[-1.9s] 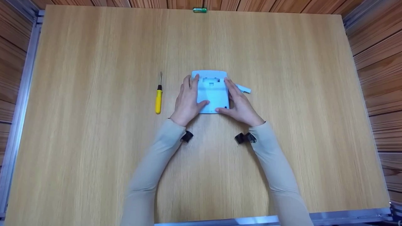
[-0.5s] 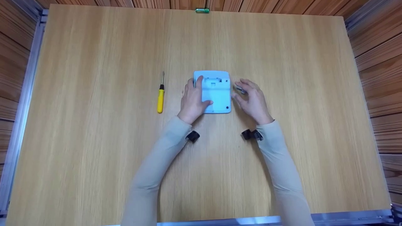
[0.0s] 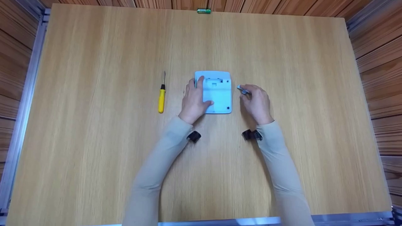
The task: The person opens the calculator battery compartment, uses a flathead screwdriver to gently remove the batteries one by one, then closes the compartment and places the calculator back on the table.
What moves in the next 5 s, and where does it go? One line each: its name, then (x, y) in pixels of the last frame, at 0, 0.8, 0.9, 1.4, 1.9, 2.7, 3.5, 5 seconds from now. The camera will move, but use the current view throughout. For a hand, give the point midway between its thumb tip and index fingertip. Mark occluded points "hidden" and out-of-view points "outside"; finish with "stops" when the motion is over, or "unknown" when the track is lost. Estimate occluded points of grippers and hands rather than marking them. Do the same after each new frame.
light blue battery cover: (244, 90) (244, 89) (244, 88) (236, 82) (227, 81) (215, 81) stops
right hand: (244, 92) (245, 89) (246, 89) (238, 83) (229, 82) (217, 82) stops

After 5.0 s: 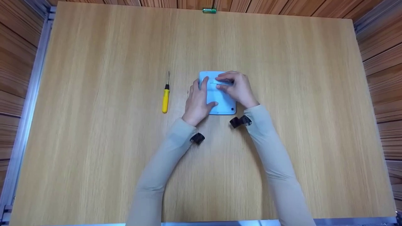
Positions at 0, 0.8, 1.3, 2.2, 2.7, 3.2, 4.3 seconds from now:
left hand: (215, 90) (215, 90) (213, 88) (208, 88) (204, 82) (210, 84) (220, 88)
right hand: (219, 82) (220, 84) (226, 86) (228, 90) (227, 87) (227, 83) (224, 83)

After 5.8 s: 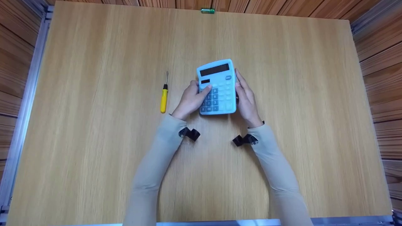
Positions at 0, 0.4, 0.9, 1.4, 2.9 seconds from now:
right hand: (240, 76) (240, 78) (238, 81) (238, 84) (237, 87)

